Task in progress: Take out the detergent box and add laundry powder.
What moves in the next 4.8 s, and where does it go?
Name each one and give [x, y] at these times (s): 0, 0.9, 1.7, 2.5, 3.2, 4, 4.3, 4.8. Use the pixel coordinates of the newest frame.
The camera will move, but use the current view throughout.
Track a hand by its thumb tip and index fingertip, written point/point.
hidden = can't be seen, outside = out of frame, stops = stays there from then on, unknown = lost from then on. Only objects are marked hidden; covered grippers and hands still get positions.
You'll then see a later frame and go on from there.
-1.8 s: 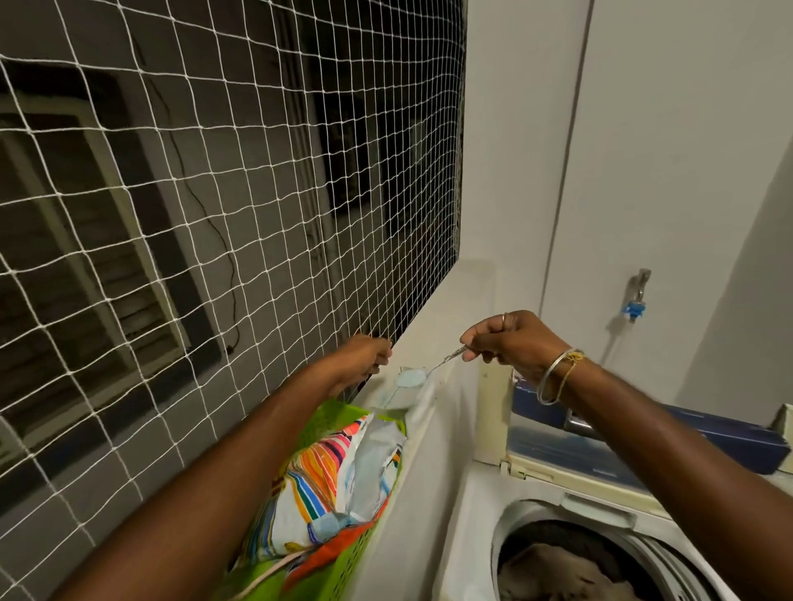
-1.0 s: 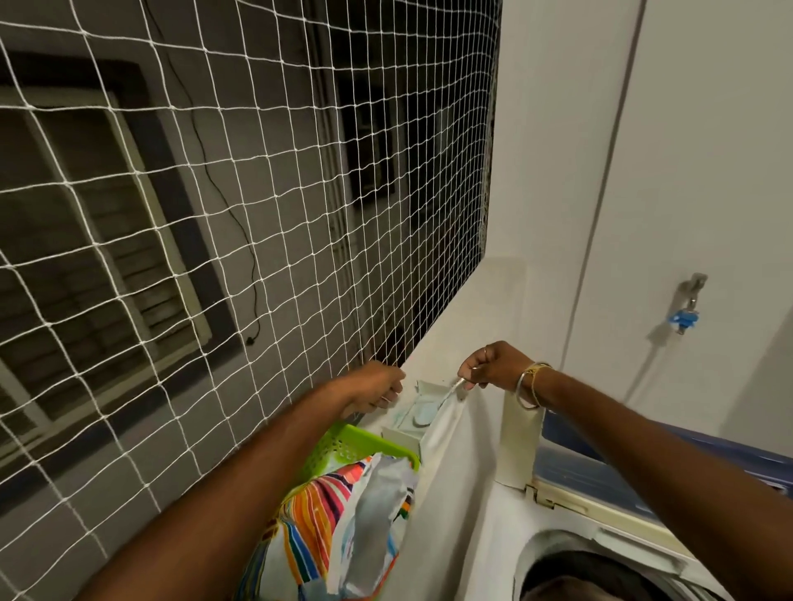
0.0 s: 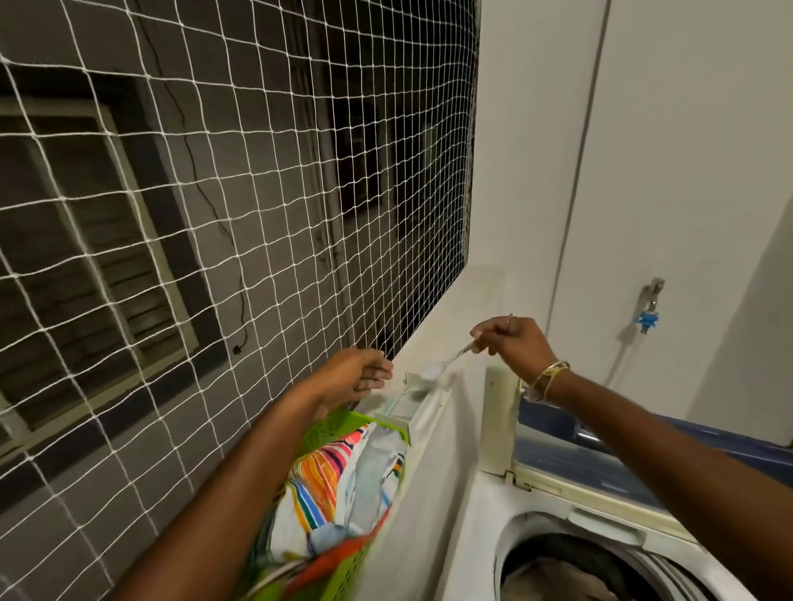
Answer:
small detergent spoon: [450, 361] hidden [384, 460] [429, 381] [427, 386] [445, 366] [434, 406] [376, 468]
left hand: [379, 355]/[392, 371] [366, 369]/[379, 378] [368, 360]/[381, 370] [386, 357]/[394, 371] [387, 367]/[390, 379] [387, 365]/[394, 374] [387, 368]/[395, 374] [377, 369]/[385, 374]
right hand: [480, 334]/[473, 337] [371, 470]/[366, 477] [413, 428]/[398, 429] [467, 358]/[460, 357] [451, 363]/[444, 367] [477, 340]/[469, 339] [471, 372]/[462, 369] [387, 444]/[387, 445]

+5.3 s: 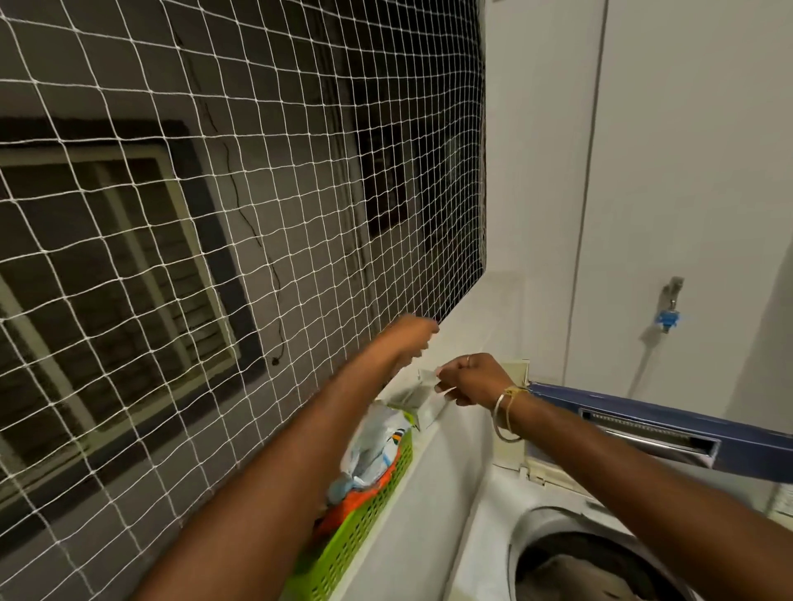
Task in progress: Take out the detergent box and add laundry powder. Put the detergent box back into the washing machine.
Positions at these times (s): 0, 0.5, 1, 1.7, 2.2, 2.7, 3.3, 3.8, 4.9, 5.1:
white detergent box: [419, 394] [419, 394] [428, 389] [429, 398] [441, 382] [489, 407] [606, 507] [638, 531] [618, 537] [618, 536]
left hand: [441, 327]/[441, 337] [461, 358]/[434, 350] [442, 388]/[397, 398] [440, 410]/[410, 412] [437, 403]/[414, 393] [460, 413]/[459, 405] [566, 493]/[567, 479] [606, 520]/[595, 511] [588, 522]/[584, 516] [586, 520]/[583, 519]
right hand: [438, 370]/[440, 380] [470, 369]/[470, 376] [436, 375]/[447, 368] [453, 378]/[459, 378] [472, 370]/[476, 370] [525, 404]/[528, 416] [647, 515]/[647, 505] [684, 539]/[678, 528] [657, 544]/[653, 541] [656, 538]/[653, 540]

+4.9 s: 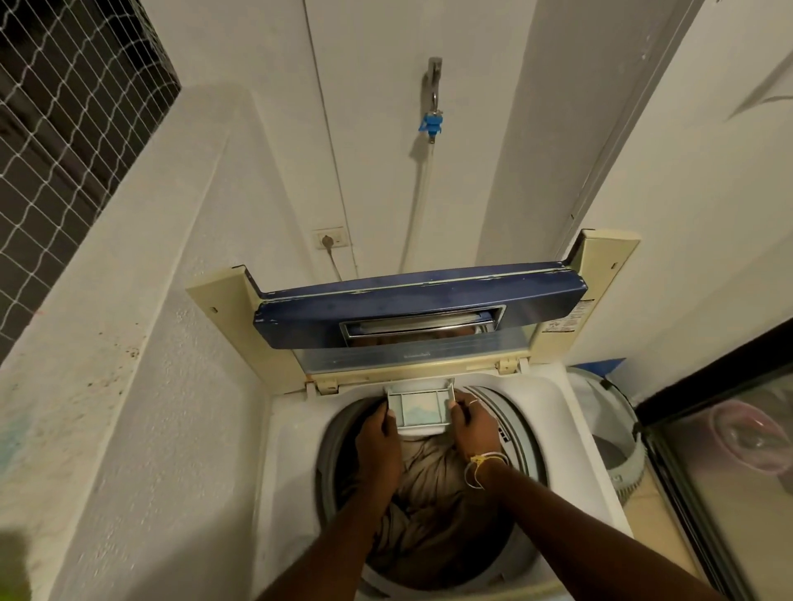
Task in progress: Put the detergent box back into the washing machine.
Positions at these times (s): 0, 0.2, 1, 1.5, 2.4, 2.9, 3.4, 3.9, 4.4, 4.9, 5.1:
right hand: [453, 402]/[450, 396] [451, 397]/[449, 395] [452, 395]/[447, 394] [452, 394]/[447, 392] [453, 393]/[451, 392] [451, 385]/[453, 386] stops

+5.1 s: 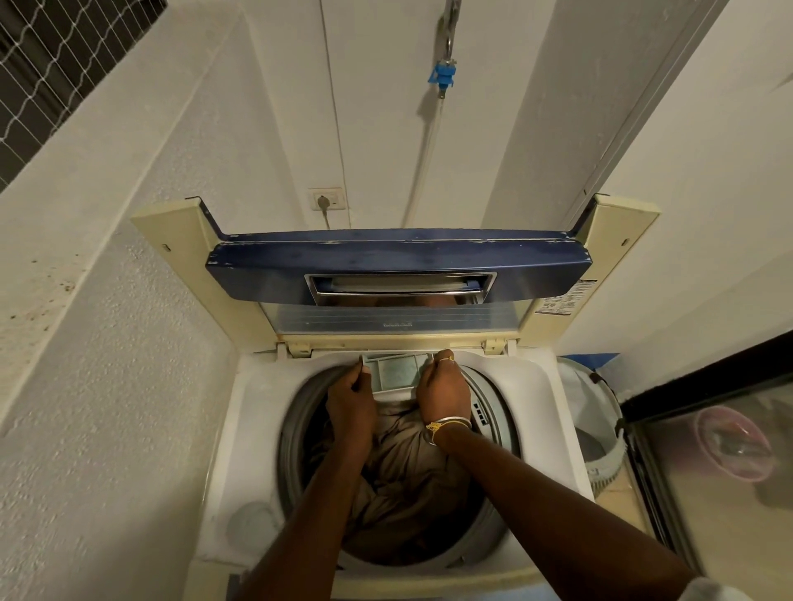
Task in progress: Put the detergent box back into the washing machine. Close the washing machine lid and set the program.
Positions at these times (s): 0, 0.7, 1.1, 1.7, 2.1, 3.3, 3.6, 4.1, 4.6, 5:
white detergent box: [396, 375] [397, 375] [396, 375] [397, 368] [397, 360] stops
left hand: [366, 369]/[360, 360] [366, 368]/[359, 360] [365, 362]/[364, 361] [353, 369]/[370, 374] [369, 374]/[377, 367] [375, 416]/[370, 390] [378, 441]/[366, 393] [394, 427]/[380, 365] [437, 428]/[424, 355] [414, 404]/[404, 331]
right hand: [433, 361]/[432, 366] [432, 359]/[433, 364] [430, 359]/[434, 361] [448, 363]/[439, 374] [425, 365]/[420, 366] [400, 402]/[409, 380] [397, 426]/[410, 383] [412, 417]/[428, 358] [455, 404]/[469, 331] [440, 387]/[458, 313]

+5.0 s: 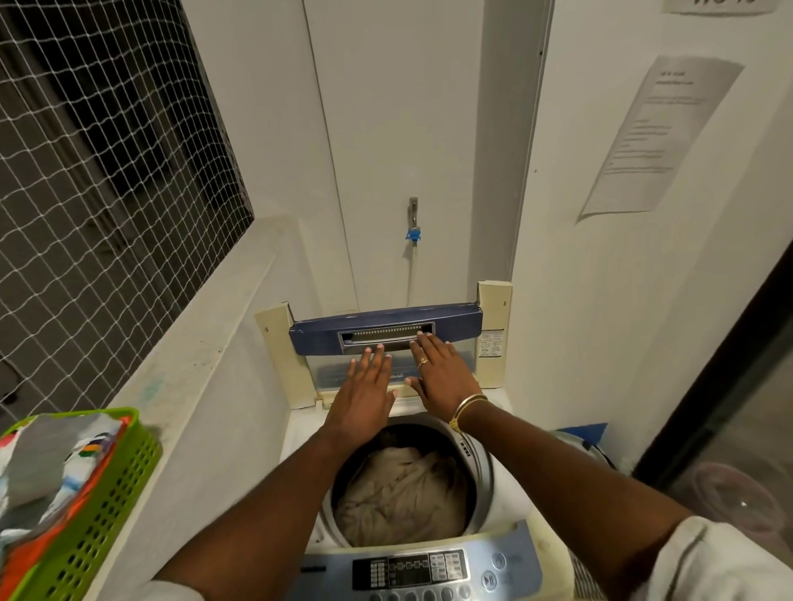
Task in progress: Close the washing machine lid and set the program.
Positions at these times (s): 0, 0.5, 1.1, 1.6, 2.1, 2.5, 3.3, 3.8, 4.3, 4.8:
blue folding washing machine lid: [388, 344] [387, 342] [390, 368] [395, 414] [399, 444] [400, 446] [401, 453] stops
left hand: [395, 386]/[386, 349] [376, 372]/[382, 339] [381, 397]/[380, 385] [390, 487]/[383, 486] [387, 538]/[391, 539] [378, 539]/[391, 526] outside/[404, 576] outside/[395, 596] outside/[397, 582] outside/[403, 583]
right hand: [407, 375]/[413, 338] [404, 375]/[402, 337] [408, 400]/[401, 375] [412, 487]/[413, 468] [430, 540]/[428, 533] [425, 531]/[420, 524] outside/[443, 563] outside/[432, 585] outside/[430, 570] outside/[436, 573]

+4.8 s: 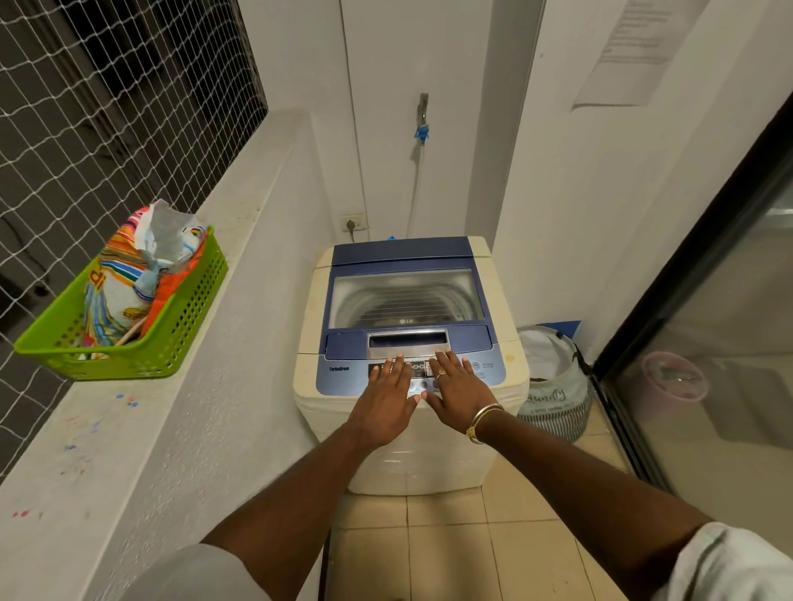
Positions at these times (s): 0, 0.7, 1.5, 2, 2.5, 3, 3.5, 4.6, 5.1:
left hand: [418, 392]/[407, 360] [422, 399]/[411, 367] [465, 402]/[454, 373] [455, 408]/[446, 376] [430, 410]/[421, 379] [407, 410]/[397, 377] [406, 415]/[395, 382] [409, 410]/[399, 377] [411, 409]/[399, 377]
right hand: [422, 388]/[431, 356] [428, 395]/[436, 363] [459, 402]/[469, 371] [465, 392]/[471, 374] [444, 401]/[451, 369] [417, 409]/[425, 370] stops

